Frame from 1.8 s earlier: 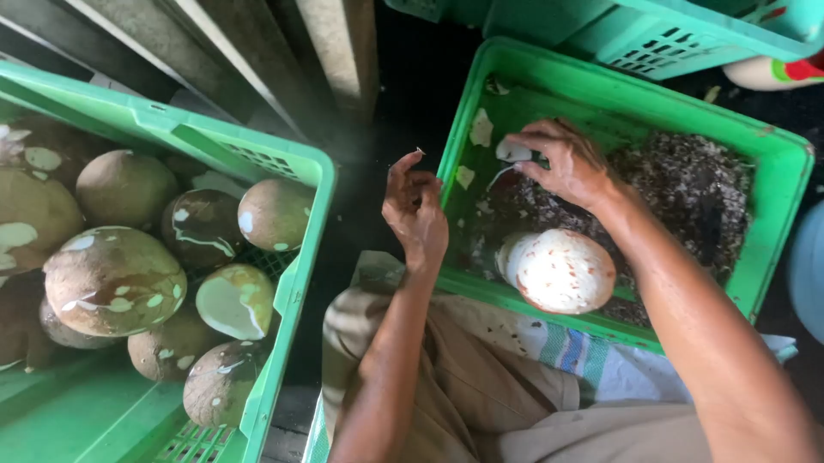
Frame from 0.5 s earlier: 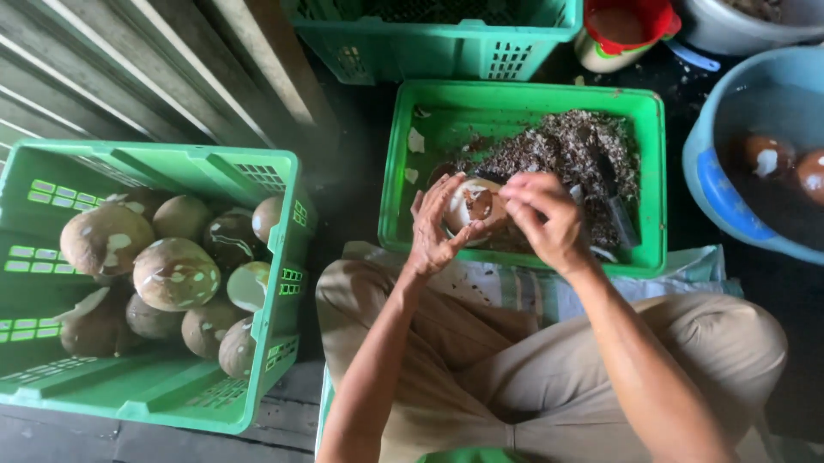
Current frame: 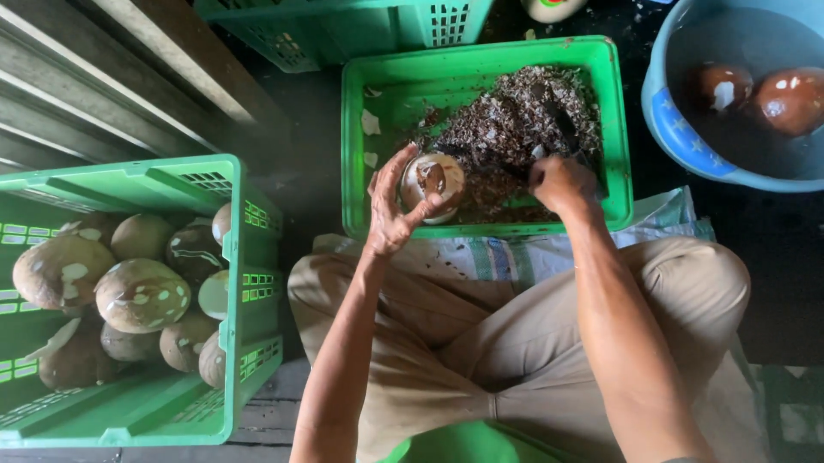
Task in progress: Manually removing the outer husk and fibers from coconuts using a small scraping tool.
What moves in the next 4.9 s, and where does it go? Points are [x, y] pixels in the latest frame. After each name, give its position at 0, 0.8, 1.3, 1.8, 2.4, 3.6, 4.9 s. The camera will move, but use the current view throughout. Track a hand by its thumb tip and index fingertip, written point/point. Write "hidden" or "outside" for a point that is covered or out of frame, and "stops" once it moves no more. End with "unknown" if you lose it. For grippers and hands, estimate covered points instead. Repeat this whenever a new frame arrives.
small brown-skinned coconut piece: [434, 177] [430, 176] [433, 181] [431, 174] [431, 171] [439, 171] [435, 158]
large dark knife: [575, 139] [575, 139] [575, 139] [575, 139] [575, 139] [560, 128] [435, 172]
left hand: [445, 197]/[415, 148] [433, 180]/[418, 146] [448, 200]/[427, 158] [435, 188]/[423, 166] [442, 186]/[419, 154] [453, 188]/[431, 149] [450, 181]/[435, 152]
right hand: [536, 187]/[532, 186] [529, 177]/[534, 169] [497, 194]/[510, 187] [497, 190]/[502, 176] [444, 182]/[453, 172] [569, 146]/[575, 143] [472, 201]/[487, 205]

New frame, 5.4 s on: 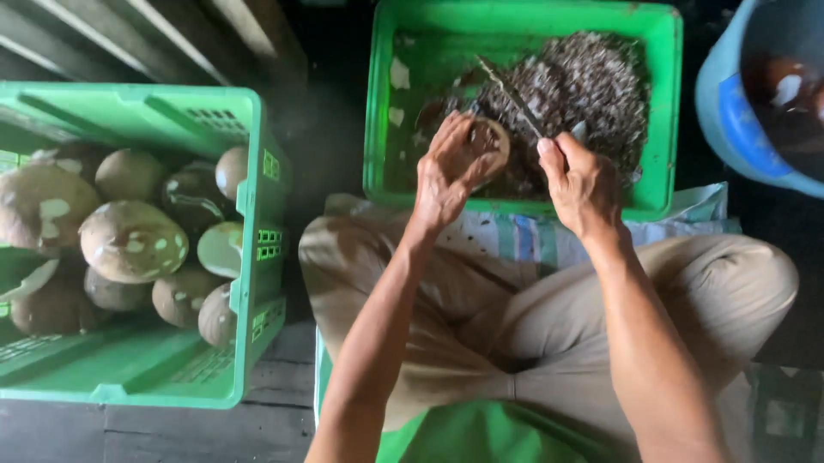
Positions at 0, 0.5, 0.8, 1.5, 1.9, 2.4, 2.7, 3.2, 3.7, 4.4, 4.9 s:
large dark knife: [525, 112] [491, 136] [493, 138] [519, 129] [495, 150] [522, 103] [495, 139] [662, 157] stops
small black peeler: [533, 177] [533, 177] [533, 177] [533, 177] [533, 177] [533, 177] [533, 177] [533, 177] [533, 177] [519, 147] [527, 136]
right hand: [544, 149]/[548, 161] [515, 176]/[527, 188] [511, 160]/[525, 175] [539, 155]/[551, 166] [520, 174]/[534, 184] [533, 128]/[547, 144] [520, 164]/[532, 178] [618, 125]/[660, 90] [565, 185]/[565, 178] [516, 159]/[528, 136] [506, 140]/[507, 120]

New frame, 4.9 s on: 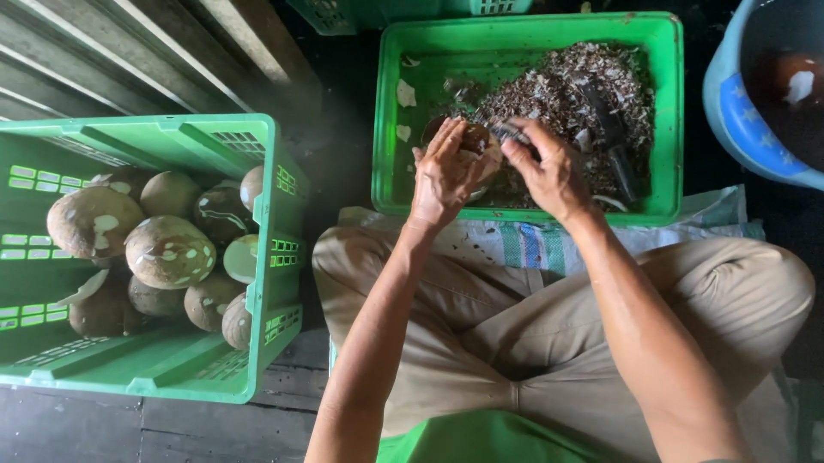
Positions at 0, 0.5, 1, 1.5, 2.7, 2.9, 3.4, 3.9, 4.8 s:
small black peeler: [512, 136] [460, 123] [452, 130] [484, 116] [446, 135] [450, 145] [461, 132] [451, 124] [460, 113]
left hand: [484, 161]/[465, 123] [482, 169]/[465, 131] [482, 163]/[477, 138] [487, 162]/[470, 129] [493, 162]/[475, 136] [489, 162]/[472, 168] [491, 161]/[476, 129] [491, 158]/[480, 138] [492, 159]/[476, 126]
right hand: [502, 145]/[504, 127] [478, 135]/[479, 128] [468, 133]/[471, 134] [494, 124]/[489, 125] [469, 133]/[472, 133] [467, 144]/[471, 142] [476, 137]/[478, 138] [473, 126]/[475, 129] [481, 116]/[482, 113]

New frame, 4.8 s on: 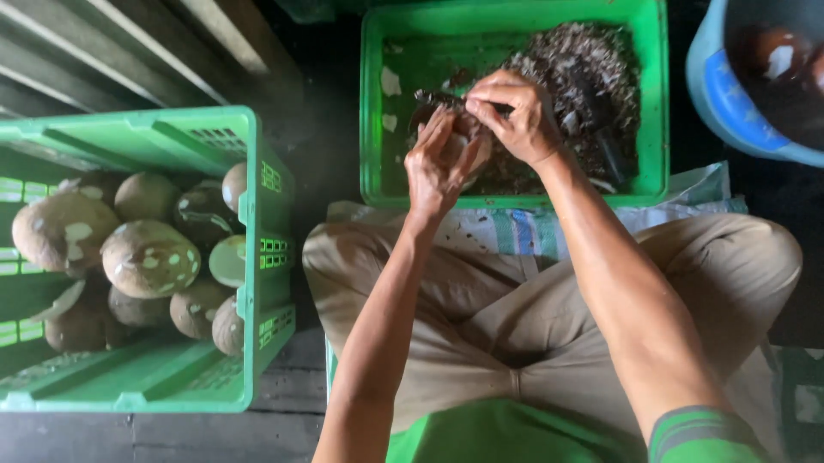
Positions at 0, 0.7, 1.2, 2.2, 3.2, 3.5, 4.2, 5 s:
small black peeler: [445, 100] [450, 99] [439, 105] [464, 88] [477, 117] [449, 119] [447, 116] [454, 110]
left hand: [480, 147]/[462, 114] [471, 150]/[457, 123] [479, 140]/[464, 114] [479, 147]/[460, 117] [484, 151]/[461, 115] [488, 154]/[466, 135] [490, 154]/[463, 131] [491, 153]/[466, 123]
right hand: [467, 103]/[467, 100] [470, 105]/[470, 104] [457, 113]/[457, 111] [483, 97]/[481, 96] [488, 126]/[487, 120] [471, 125]/[467, 120] [472, 118]/[465, 118] [477, 113]/[473, 114]

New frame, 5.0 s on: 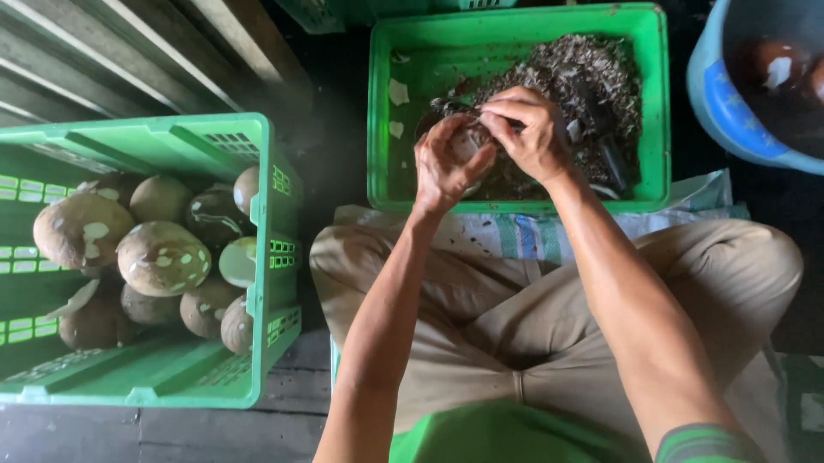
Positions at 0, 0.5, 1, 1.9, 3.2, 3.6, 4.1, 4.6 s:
small brown-skinned coconut piece: [471, 135] [478, 131] [463, 150] hidden [469, 146] stops
small black peeler: [461, 109] [485, 111] [452, 138] [435, 144] [453, 126] [455, 115] [467, 119] [457, 119]
left hand: [497, 151]/[473, 122] [496, 155]/[475, 114] [492, 156]/[472, 125] [495, 152]/[475, 124] [494, 159]/[471, 145] [499, 149]/[475, 135] stops
right hand: [484, 113]/[480, 113] [498, 120]/[496, 116] [476, 140]/[473, 137] [458, 139]/[457, 137] [479, 130]/[475, 126] [480, 127]/[476, 123] [484, 130]/[483, 124] [480, 129]/[477, 127]

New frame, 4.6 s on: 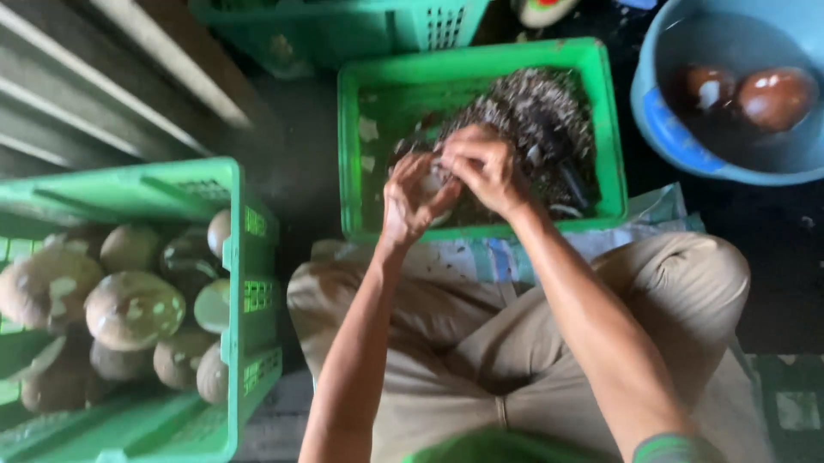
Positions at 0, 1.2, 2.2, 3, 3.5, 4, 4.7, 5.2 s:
small black peeler: [425, 148] [487, 154] [477, 168] [477, 168] [477, 168] hidden hidden hidden
white angular coconut fragment: [368, 129] [368, 129] [368, 129] [368, 129] [368, 129] [368, 129] [360, 138] [391, 118]
left hand: [459, 189]/[441, 165] [464, 198]/[439, 155] [359, 168]/[345, 160] [358, 163]/[349, 158] [355, 167]/[342, 160] [337, 165]/[333, 162] [336, 162]/[335, 162] [339, 164]/[326, 159]
right hand: [444, 159]/[441, 157] [467, 151]/[471, 147] [648, 90]/[661, 93] [540, 117]/[540, 116] [511, 90]/[505, 86] [405, 170]/[397, 155] [384, 149]/[375, 142] [398, 119]/[405, 106]

